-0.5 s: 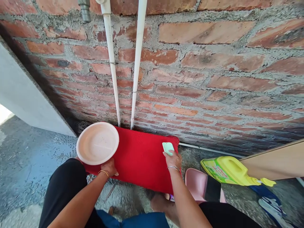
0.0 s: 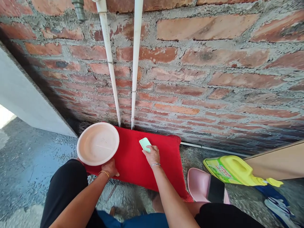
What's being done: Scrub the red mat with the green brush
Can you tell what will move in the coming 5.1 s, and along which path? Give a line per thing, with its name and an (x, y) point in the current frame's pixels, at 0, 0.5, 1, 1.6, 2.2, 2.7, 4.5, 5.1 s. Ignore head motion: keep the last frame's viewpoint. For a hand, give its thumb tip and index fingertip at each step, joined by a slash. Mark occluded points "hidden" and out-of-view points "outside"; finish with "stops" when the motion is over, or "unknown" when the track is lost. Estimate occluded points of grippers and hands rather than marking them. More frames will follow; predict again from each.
light green scrub brush: (145, 145) (175, 150) (154, 145) (176, 150) (141, 142) (180, 150) (145, 138) (165, 146)
right hand: (144, 150)/(146, 147) (168, 152)/(173, 152) (152, 149)/(155, 147) (170, 151)/(175, 152) (140, 148)/(141, 145) (171, 150)/(175, 151) (145, 144)/(146, 140) (160, 147)/(164, 148)

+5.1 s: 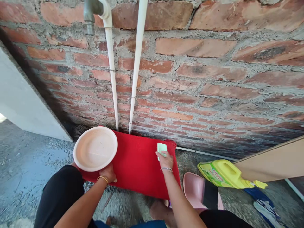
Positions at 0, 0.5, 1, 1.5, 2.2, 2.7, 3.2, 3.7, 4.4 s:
light green scrub brush: (162, 150) (128, 147) (159, 165) (130, 200) (110, 181) (103, 178) (109, 175) (113, 174) (127, 174)
left hand: (114, 182)/(112, 171) (114, 182)/(112, 169) (113, 183)/(111, 170) (127, 211)/(130, 183) (108, 193)/(104, 179) (108, 185)/(100, 174) (114, 183)/(106, 174) (119, 182)/(112, 171) (128, 184)/(124, 170)
right hand: (157, 152)/(161, 152) (126, 152)/(128, 149) (153, 168)/(157, 167) (134, 213)/(131, 201) (131, 205)/(129, 193) (156, 189)/(155, 178) (154, 187)/(155, 178) (154, 187)/(155, 178) (157, 190)/(156, 179)

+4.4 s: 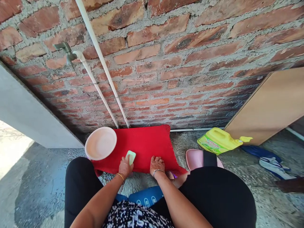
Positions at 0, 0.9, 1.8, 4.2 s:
light green scrub brush: (130, 158) (121, 154) (144, 164) (144, 158)
left hand: (132, 164)/(128, 156) (125, 160)/(121, 154) (143, 170)/(141, 159) (144, 166)/(141, 156)
right hand: (154, 163)/(154, 157) (155, 164)/(154, 157) (159, 160)/(156, 155) (165, 155)/(170, 154)

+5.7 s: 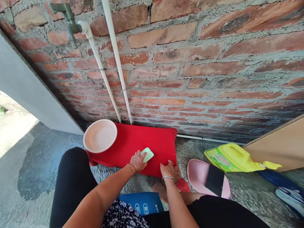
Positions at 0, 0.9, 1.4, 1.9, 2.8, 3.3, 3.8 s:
light green scrub brush: (146, 155) (125, 139) (131, 148) (141, 163) (127, 177) (143, 166) (160, 167)
left hand: (145, 161)/(143, 150) (131, 144)/(126, 139) (134, 155)/(131, 147) (138, 174)/(139, 160) (119, 182)/(128, 169) (115, 162)/(116, 153) (115, 158)/(110, 156)

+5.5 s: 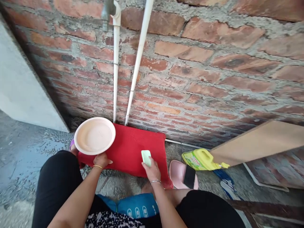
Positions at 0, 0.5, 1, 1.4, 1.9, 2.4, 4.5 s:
light green scrub brush: (146, 158) (157, 162) (135, 154) (150, 153) (145, 153) (130, 150) (151, 146)
right hand: (141, 164)/(144, 159) (154, 164)/(159, 161) (135, 160)/(138, 153) (146, 156)/(152, 154) (144, 157)/(148, 153) (130, 155)/(133, 149) (146, 146)/(152, 146)

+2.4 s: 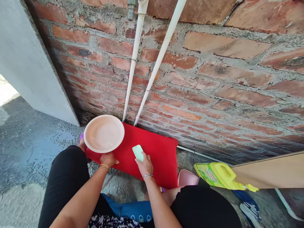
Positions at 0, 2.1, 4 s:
light green scrub brush: (138, 153) (162, 152) hidden
right hand: (138, 159)/(142, 152) (156, 151)/(162, 152) unknown

